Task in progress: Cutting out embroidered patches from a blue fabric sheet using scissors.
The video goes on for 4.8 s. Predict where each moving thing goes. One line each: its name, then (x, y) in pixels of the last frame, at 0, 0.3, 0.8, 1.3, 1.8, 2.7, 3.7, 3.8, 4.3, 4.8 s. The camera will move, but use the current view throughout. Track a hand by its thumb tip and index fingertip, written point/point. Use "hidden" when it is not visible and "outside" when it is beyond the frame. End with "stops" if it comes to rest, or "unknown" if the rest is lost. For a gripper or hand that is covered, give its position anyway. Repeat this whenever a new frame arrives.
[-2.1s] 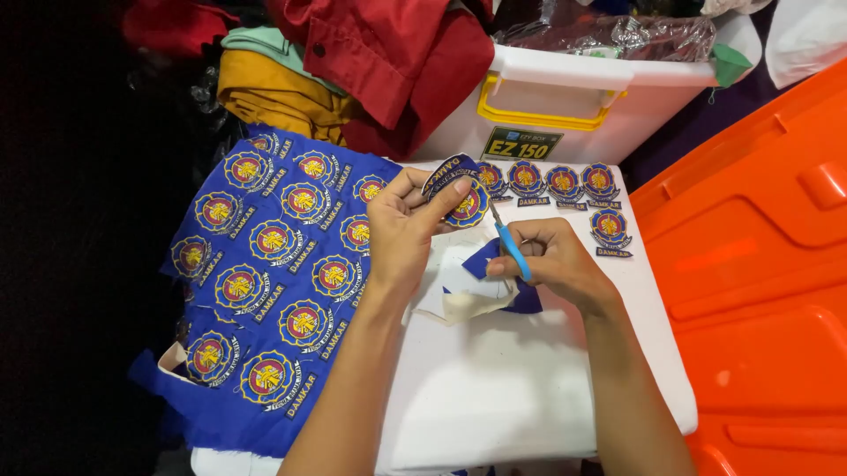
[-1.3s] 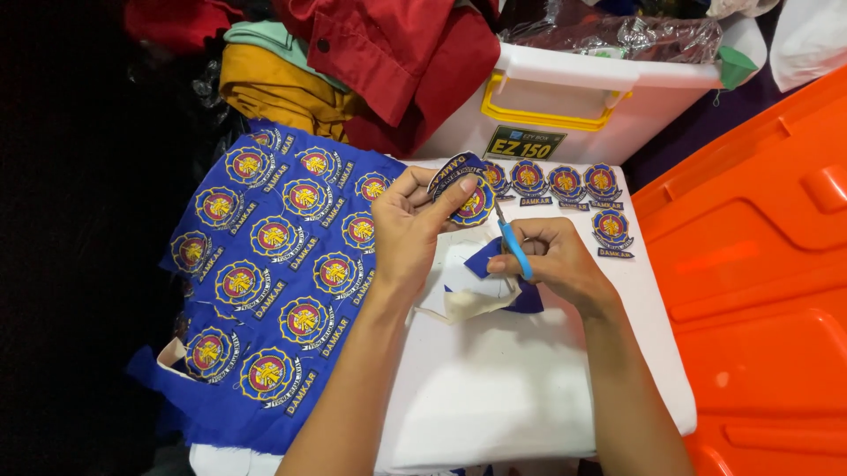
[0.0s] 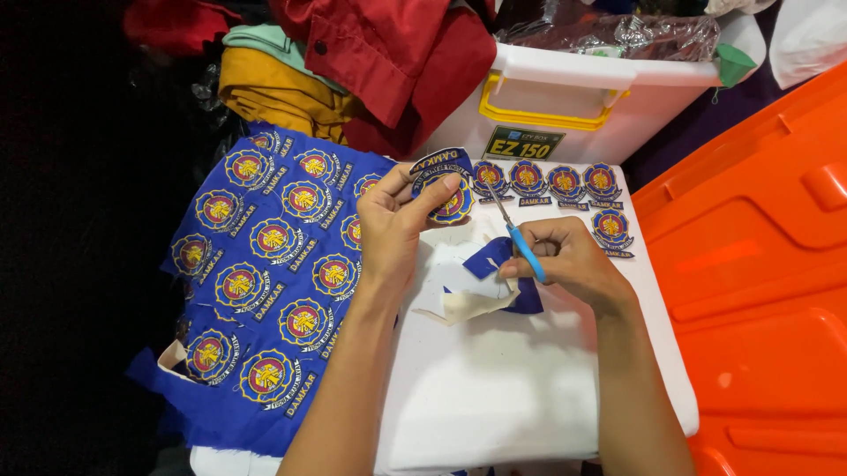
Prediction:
blue-handled scissors: (515, 233) (508, 239) (506, 239) (549, 207) (557, 195) (509, 235) stops
embroidered DAMKAR patch: (443, 186) (444, 188) (443, 189) (457, 198) (485, 220) (452, 196) stops
left hand: (461, 178)/(447, 173) (459, 181)/(447, 170) (461, 183)/(450, 172) (477, 191)/(468, 185) (504, 213)/(492, 202) (475, 185)/(455, 182) stops
right hand: (499, 272)/(526, 272) (493, 278)/(521, 277) (492, 279)/(517, 277) (508, 223)/(521, 224) (517, 209)/(541, 221) (489, 269)/(509, 268) stops

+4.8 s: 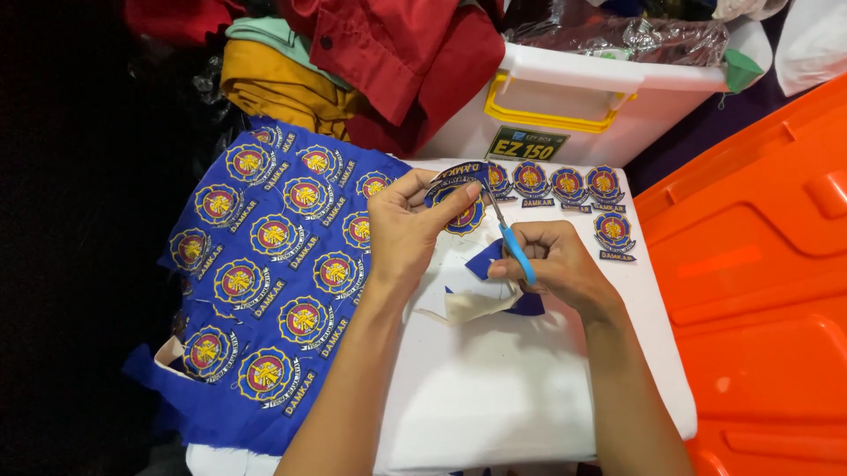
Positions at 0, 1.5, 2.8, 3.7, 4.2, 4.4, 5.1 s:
left hand: (481, 189)/(463, 180) (489, 199)/(470, 188) (490, 187)/(481, 184) (486, 198)/(476, 195) (490, 198)/(481, 193) stops

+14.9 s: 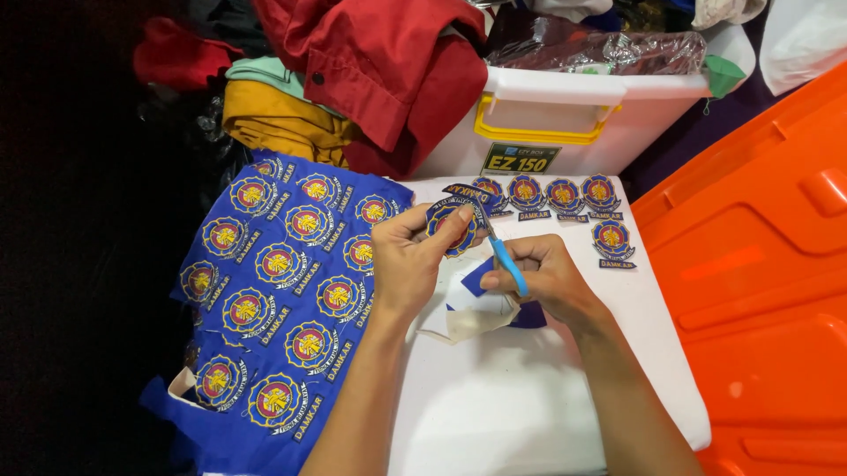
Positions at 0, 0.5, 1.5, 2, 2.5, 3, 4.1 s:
blue-handled scissors: (499, 247) (496, 244) (500, 247) (502, 256) (519, 239) (512, 241) (498, 252)
embroidered DAMKAR patch: (457, 219) (455, 219) (458, 222) (440, 211) (441, 207) (440, 196) (444, 204)
left hand: (464, 213)/(460, 215) (463, 211)/(461, 214) (466, 217)/(462, 219) (449, 201)/(448, 212) (462, 208)/(452, 204) (464, 207)/(452, 203) (477, 220)/(458, 202)
right hand: (482, 278)/(506, 285) (481, 278)/(506, 287) (485, 279)/(506, 285) (487, 293)/(506, 292) (501, 271)/(520, 276) (499, 283)/(518, 284) (486, 286)/(505, 292)

